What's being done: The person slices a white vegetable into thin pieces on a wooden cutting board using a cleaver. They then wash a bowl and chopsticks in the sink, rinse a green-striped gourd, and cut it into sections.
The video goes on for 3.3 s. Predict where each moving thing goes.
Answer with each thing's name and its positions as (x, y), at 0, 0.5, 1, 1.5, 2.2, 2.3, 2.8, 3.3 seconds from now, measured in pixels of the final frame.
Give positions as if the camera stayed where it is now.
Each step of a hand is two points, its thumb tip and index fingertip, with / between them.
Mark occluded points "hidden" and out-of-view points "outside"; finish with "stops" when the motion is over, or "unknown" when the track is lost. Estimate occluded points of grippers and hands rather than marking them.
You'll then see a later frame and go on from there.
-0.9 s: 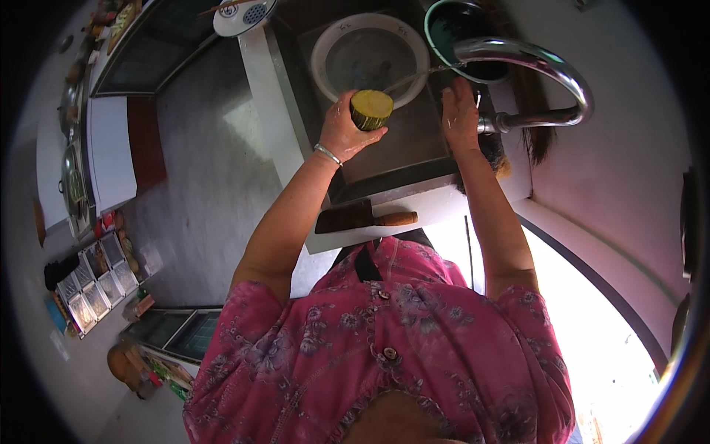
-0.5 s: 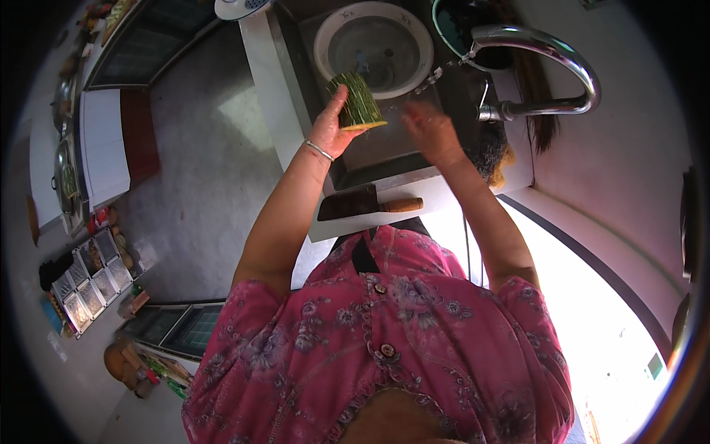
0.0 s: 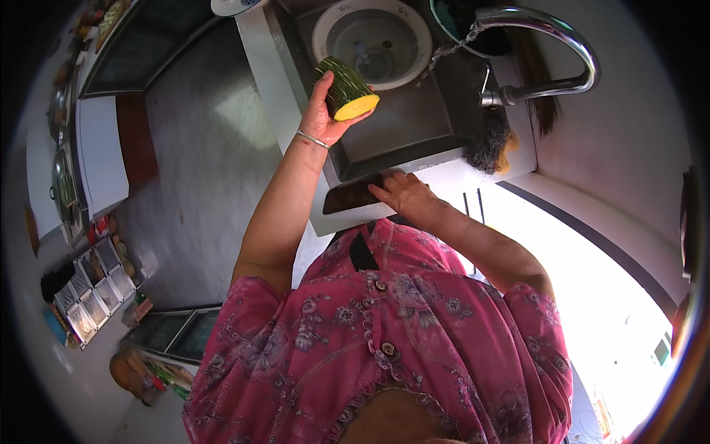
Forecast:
green-striped gourd piece: (346, 90) (348, 69) (364, 119) (582, 256) (612, 221) (615, 216) (632, 211) (641, 175)
cleaver with wooden handle: (364, 193) (428, 226) (515, 257) (587, 289) (620, 241) (622, 236) (633, 201) (647, 189)
left hand: (329, 73)/(351, 73) (359, 80)/(334, 52) (367, 94)/(376, 103) (584, 266)/(582, 251) (605, 225)/(611, 221) (607, 223)/(613, 218) (627, 222)/(632, 205) (638, 188)/(639, 174)
right hand: (396, 201)/(376, 187) (447, 241)/(448, 228) (510, 274)/(511, 272) (576, 293)/(579, 294) (614, 252)/(620, 251) (616, 248)/(621, 248) (627, 213)/(629, 213) (643, 199)/(645, 199)

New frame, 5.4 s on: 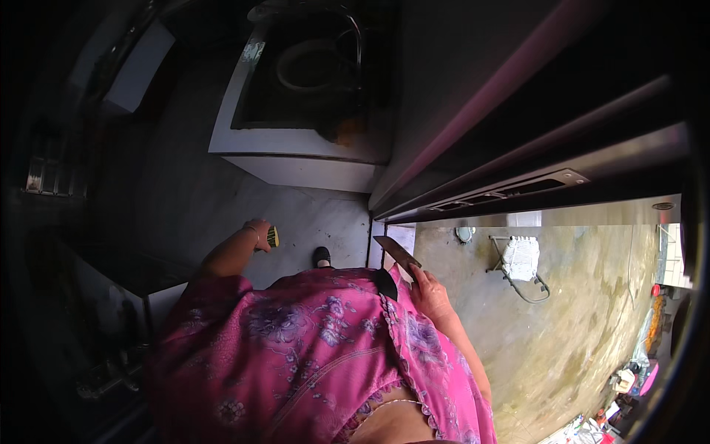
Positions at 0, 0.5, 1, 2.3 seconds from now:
green-striped gourd piece: (270, 236) (238, 248) (207, 265) (158, 105)
cleaver with wooden handle: (401, 255) (289, 134) (279, 135) hidden
left hand: (270, 253)/(268, 235) (241, 263)/(235, 248) (213, 272)/(207, 268) (157, 111)/(157, 94)
right hand: (416, 288)/(417, 270) (311, 155)/(297, 139) (298, 138)/(297, 119) (165, 90)/(159, 107)

